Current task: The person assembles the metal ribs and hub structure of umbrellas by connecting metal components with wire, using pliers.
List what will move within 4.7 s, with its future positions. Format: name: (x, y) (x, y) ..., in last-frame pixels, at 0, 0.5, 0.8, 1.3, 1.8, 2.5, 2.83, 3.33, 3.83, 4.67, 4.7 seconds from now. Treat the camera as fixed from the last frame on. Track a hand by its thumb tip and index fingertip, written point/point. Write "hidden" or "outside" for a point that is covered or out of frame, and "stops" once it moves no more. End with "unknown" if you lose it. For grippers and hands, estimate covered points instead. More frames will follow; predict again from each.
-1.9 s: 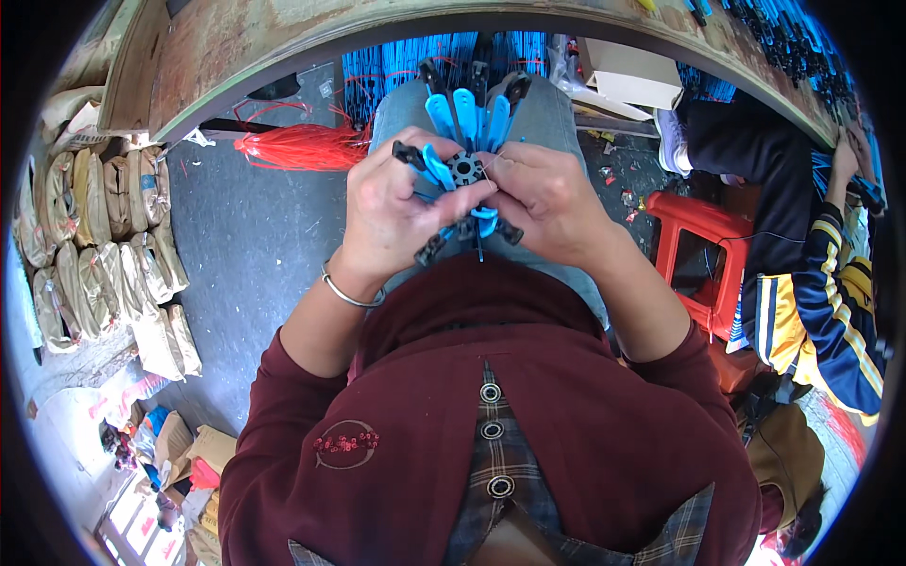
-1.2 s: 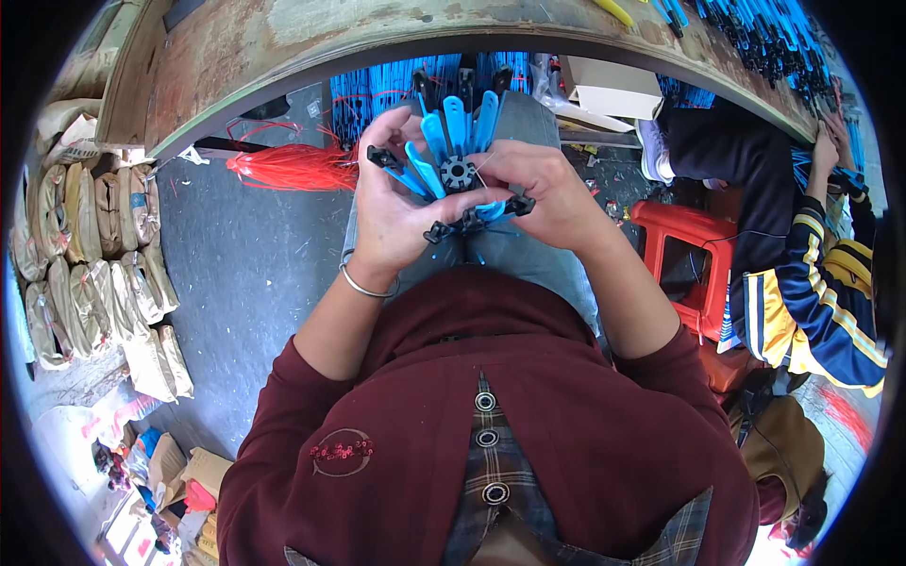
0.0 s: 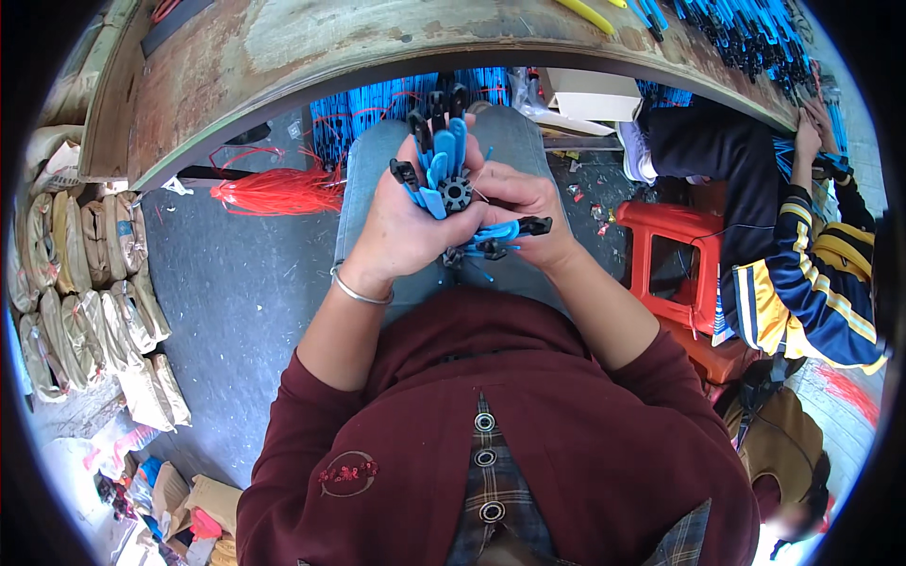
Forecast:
assembled blue umbrella frame with gray hub: (453, 192) (422, 198) (405, 230) (414, 233) (427, 227) (419, 198) (411, 223) (406, 210) (422, 211) (457, 239) (456, 231)
yellow-handled pliers: (580, 10) (580, 10) outside (557, 86) (554, 206) (521, 202) (534, 233) (516, 215) (528, 228) (551, 283) (551, 280)
left hand: (492, 212)/(471, 129) (454, 202)/(437, 158) (444, 231)/(435, 185) (459, 246)/(452, 184) (474, 273)/(470, 193) (463, 223)/(446, 170) (457, 261)/(457, 213) (459, 252)/(451, 198) (475, 258)/(468, 210) (483, 281)/(493, 233) (483, 281)/(493, 233)
right hand: (470, 217)/(459, 192) (463, 202)/(471, 192) outside outside (560, 218)/(572, 162) (539, 211)/(518, 190) (577, 262)/(535, 209) (548, 283)/(521, 207) (563, 301)/(520, 227) (604, 330)/(540, 300) (602, 331)/(536, 304)

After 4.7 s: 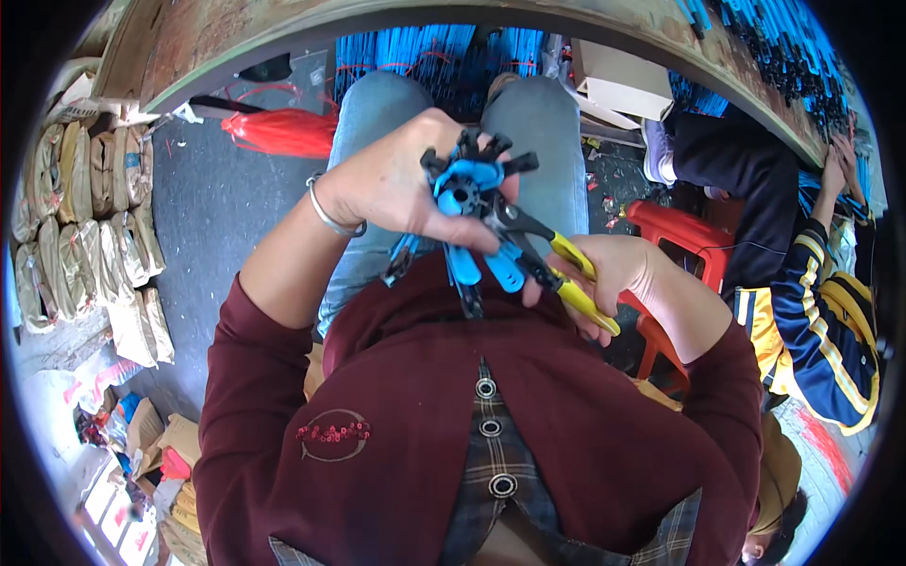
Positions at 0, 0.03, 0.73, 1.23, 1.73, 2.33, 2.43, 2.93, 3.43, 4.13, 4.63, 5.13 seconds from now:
assembled blue umbrella frame with gray hub: (462, 194) (462, 186) (444, 186) (439, 178) (426, 198) (407, 230) (405, 218) (206, 119) hidden hidden hidden hidden
yellow-handled pliers: (552, 260) (553, 257) (533, 223) (529, 219) (537, 234) (531, 252) (536, 238) (590, 116) outside hidden hidden hidden
left hand: (482, 242)/(500, 194) (482, 242)/(500, 194) (490, 226)/(489, 179) (482, 224)/(481, 177) (474, 233)/(481, 191) (464, 229)/(467, 191) (466, 227)/(469, 189) (440, 72)/(418, 53) unknown
right hand: (598, 318)/(538, 277) (596, 319)/(533, 280) (567, 240)/(543, 190) (552, 242)/(539, 198) (597, 242)/(574, 207) (581, 259)/(568, 243) (584, 248)/(570, 233) (600, 163)/(605, 111) (586, 59)/(598, 7) outside outside unknown

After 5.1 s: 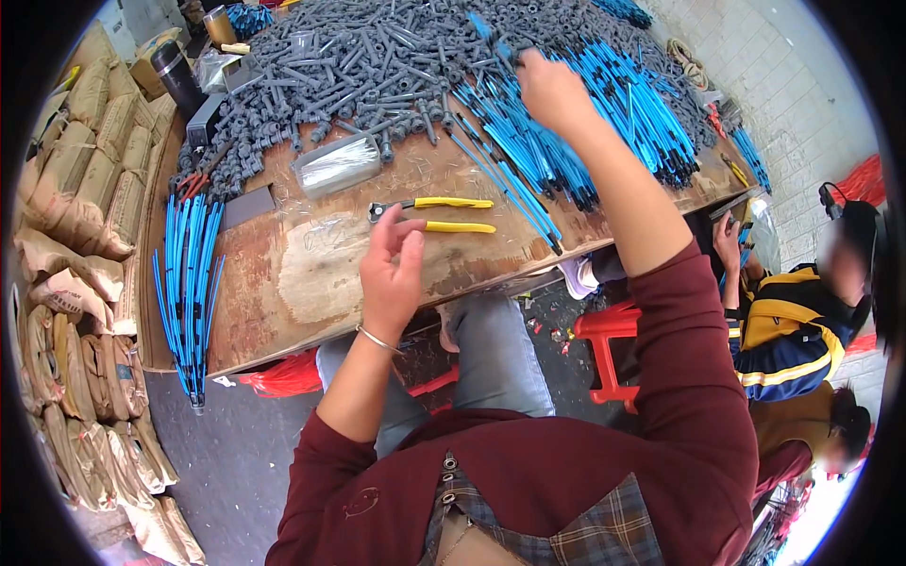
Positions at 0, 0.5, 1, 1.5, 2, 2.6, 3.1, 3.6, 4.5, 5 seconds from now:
bunch of blue umbrella ribs: (507, 57) (378, 143) (399, 272) (404, 281) (396, 280) (401, 285) (402, 282) (394, 277) (388, 269) (398, 305)
blue folding umbrella rib: hidden hidden (508, 150) (507, 52) (411, 257) hidden hidden hidden hidden hidden
blue folding umbrella rib: (512, 184) (512, 184) (512, 184) (512, 184) (512, 184) (507, 183) (464, 140) (406, 266) hidden hidden
gray plastic umbrella runner: hidden hidden hidden hidden hidden hidden hidden (451, 125) (317, 88) hidden
left hand: (411, 235)/(404, 214) (354, 194)/(373, 185) (361, 242)/(368, 229) (365, 246)/(370, 234) (361, 239)/(367, 225) (354, 246)/(365, 235) (357, 247)/(374, 242) (351, 243)/(364, 229) (376, 259)/(386, 252) (392, 298)/(410, 294)
right hand: (526, 75)/(533, 71) (449, 180)/(443, 175) (508, 122)/(525, 120) (513, 80)/(520, 81) (428, 264)/(427, 255) (500, 163)/(505, 157) (493, 184)/(495, 168) (423, 277)/(422, 257) (335, 88)/(334, 63) (499, 130)/(507, 125)

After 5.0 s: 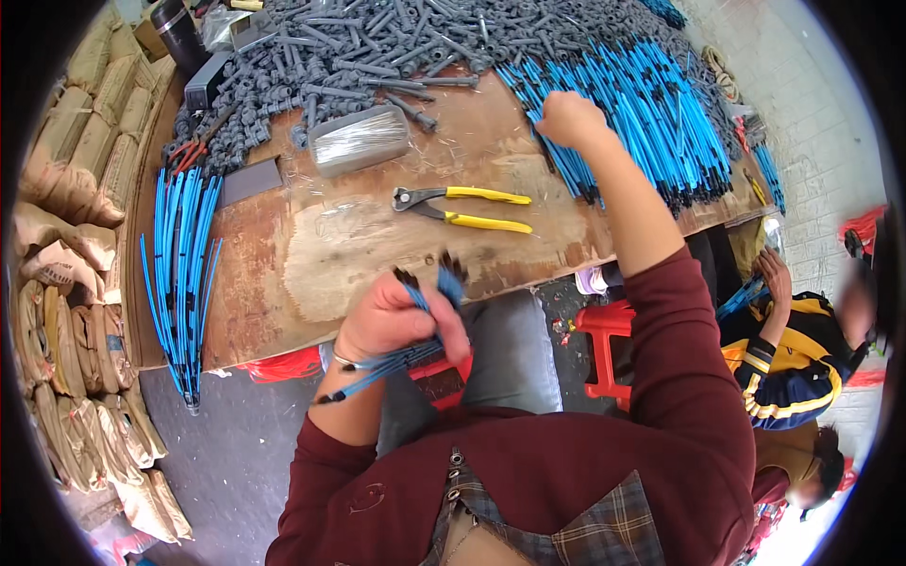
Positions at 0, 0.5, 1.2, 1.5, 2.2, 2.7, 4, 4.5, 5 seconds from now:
bunch of blue umbrella ribs: (432, 318) (439, 281) (426, 253) (424, 259) (435, 281) (432, 271) (426, 274) (448, 264) (447, 306)
blue folding umbrella rib: (552, 130) (575, 63) (448, 231) hidden hidden hidden hidden hidden hidden
blue folding umbrella rib: hidden hidden hidden hidden (563, 69) (450, 258) hidden hidden hidden
blue folding umbrella rib: hidden hidden hidden hidden hidden hidden hidden (616, 46) (482, 293)
left hand: (425, 310)/(446, 306) (395, 241)/(411, 228) (380, 224)/(383, 199) (384, 234)/(389, 206) (412, 280)/(430, 264) (380, 248)/(397, 223) (368, 253)/(382, 233) (390, 239)/(403, 215) (454, 299)/(447, 260)
right hand: (538, 117)/(547, 112) (587, 101)/(588, 101) (477, 244)/(482, 245) (490, 254)/(496, 249) (571, 96)/(574, 96) (472, 258)/(463, 254) (554, 131)/(554, 129) (622, 66)/(628, 70) (503, 321)/(517, 309)

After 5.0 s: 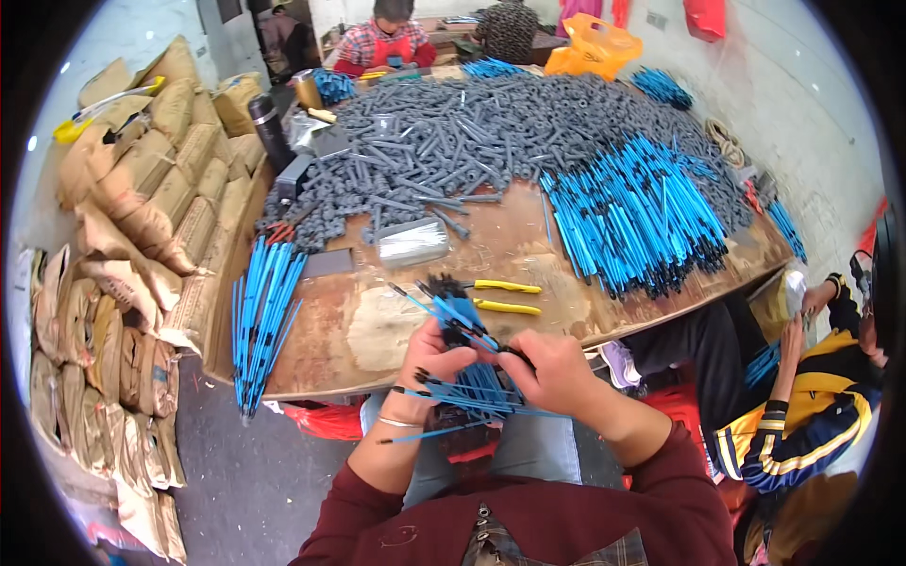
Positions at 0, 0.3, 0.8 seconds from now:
bunch of blue umbrella ribs: (464, 354) (472, 382) (470, 428)
blue folding umbrella rib: (488, 344) (493, 378) (495, 414)
left hand: (469, 348)/(466, 322) (488, 375)/(482, 355) (462, 405)/(465, 390)
right hand: (503, 364)/(514, 357) (516, 398)/(526, 394) (507, 416)/(511, 417)

